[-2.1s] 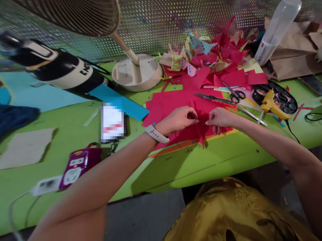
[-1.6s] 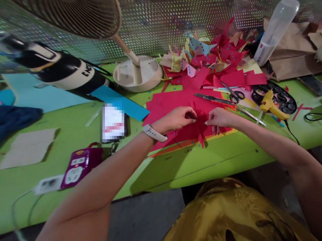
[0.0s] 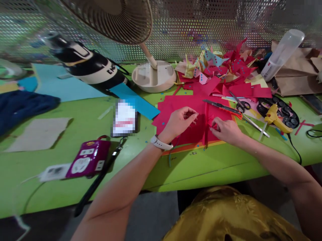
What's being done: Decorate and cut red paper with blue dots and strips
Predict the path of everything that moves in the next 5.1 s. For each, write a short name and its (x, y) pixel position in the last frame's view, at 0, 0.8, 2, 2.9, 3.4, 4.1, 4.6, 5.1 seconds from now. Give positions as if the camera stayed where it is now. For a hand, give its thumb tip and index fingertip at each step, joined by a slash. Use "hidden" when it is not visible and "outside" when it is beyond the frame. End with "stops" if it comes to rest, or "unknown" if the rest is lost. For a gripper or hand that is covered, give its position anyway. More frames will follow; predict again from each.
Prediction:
folded red paper piece: (206, 125) (206, 125) (204, 118) (208, 113) (207, 115) stops
left hand: (199, 115)/(197, 115) (208, 119)/(206, 123) (206, 117)/(204, 117) (205, 116)/(206, 119) (211, 121)/(208, 121) (202, 113)/(201, 116) (203, 112)/(200, 117) (204, 114)/(202, 120)
right hand: (212, 128)/(213, 125) (212, 127)/(212, 131) (210, 133)/(201, 133) (210, 125)/(212, 128) (210, 125)/(212, 129) (207, 130)/(206, 129) (208, 128)/(208, 128) (208, 126)/(210, 127)

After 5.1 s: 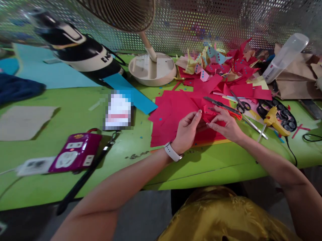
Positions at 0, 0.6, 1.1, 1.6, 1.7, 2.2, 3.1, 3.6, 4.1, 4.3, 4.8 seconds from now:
folded red paper piece: (206, 114) (204, 113) (204, 113) (204, 113) (204, 113) (202, 110) (202, 110) (202, 110) (203, 112) (203, 112) (207, 126)
left hand: (205, 113)/(202, 118) (203, 115)/(200, 117) (208, 120)/(205, 120) (209, 120)/(205, 122) (209, 120)/(205, 122) (206, 116)/(202, 119) (206, 116)/(202, 118) (206, 116)/(203, 118) (209, 117)/(203, 119) (210, 118)/(204, 120) (206, 123)/(210, 125)

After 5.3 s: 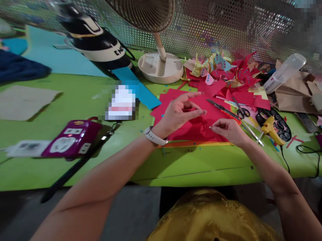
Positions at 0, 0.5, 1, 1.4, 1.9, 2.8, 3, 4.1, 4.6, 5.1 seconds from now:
folded red paper piece: (204, 126) (205, 123) (207, 121) (198, 110) (205, 120) (207, 112) (208, 113) (208, 114) (205, 115) (205, 115)
left hand: (206, 112)/(205, 99) (210, 115)/(205, 118) (212, 119)/(210, 121) (202, 104)/(199, 107) (211, 116)/(207, 120) (208, 112)/(207, 118) (209, 117)/(207, 118) (211, 120)/(210, 121) (214, 121)/(212, 122) (214, 121)/(212, 122)
right hand: (209, 128)/(211, 131) (207, 127)/(209, 132) (204, 130)/(208, 134) (206, 134)/(206, 135) (208, 134)/(204, 133) (211, 122)/(214, 125) (212, 122)/(216, 125) (213, 120)/(216, 124) (211, 123)/(215, 126) (210, 124)/(215, 126)

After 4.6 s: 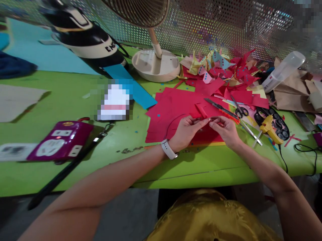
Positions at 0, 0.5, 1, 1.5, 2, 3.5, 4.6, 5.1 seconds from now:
folded red paper piece: (203, 115) (203, 114) (201, 113) (199, 112) (199, 111) (206, 120) stops
left hand: (212, 121)/(210, 122) (212, 121)/(210, 122) (209, 118)/(209, 116) (207, 117)/(206, 116) (207, 117)/(205, 116) (208, 123)/(205, 121) (209, 126)/(206, 125) (211, 128)/(207, 128)
right hand: (208, 123)/(213, 126) (208, 124)/(213, 126) (212, 119)/(213, 121) (208, 122)/(211, 129) (207, 123)/(210, 129) (209, 131)/(207, 137) (207, 132)/(208, 137) (208, 135)/(209, 139)

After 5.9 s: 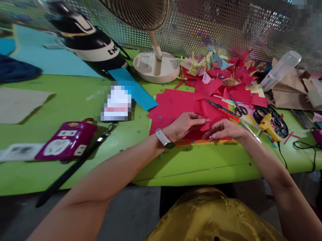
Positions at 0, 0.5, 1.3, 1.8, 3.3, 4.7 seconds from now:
folded red paper piece: (204, 117) (199, 113) (198, 112) (197, 109) (195, 110) (194, 108)
left hand: (210, 122)/(206, 121) (207, 116)/(206, 115) (208, 116)/(205, 115) (203, 113)/(200, 111) stops
right hand: (210, 138)/(207, 137) (205, 124)/(209, 128) (209, 123)/(209, 128) (206, 123)/(209, 122) (209, 120)/(208, 122) (214, 120)/(210, 115)

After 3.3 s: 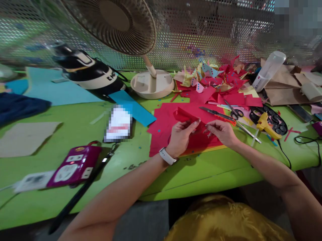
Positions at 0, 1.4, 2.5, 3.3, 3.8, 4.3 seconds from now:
left hand: (200, 122)/(197, 120) (199, 121)/(197, 119) (205, 124)/(203, 122) stops
right hand: (205, 127)/(205, 129) (209, 126)/(206, 122) (209, 124)/(209, 124) (206, 128)/(208, 129) (208, 124)/(209, 129) (206, 129)/(209, 133)

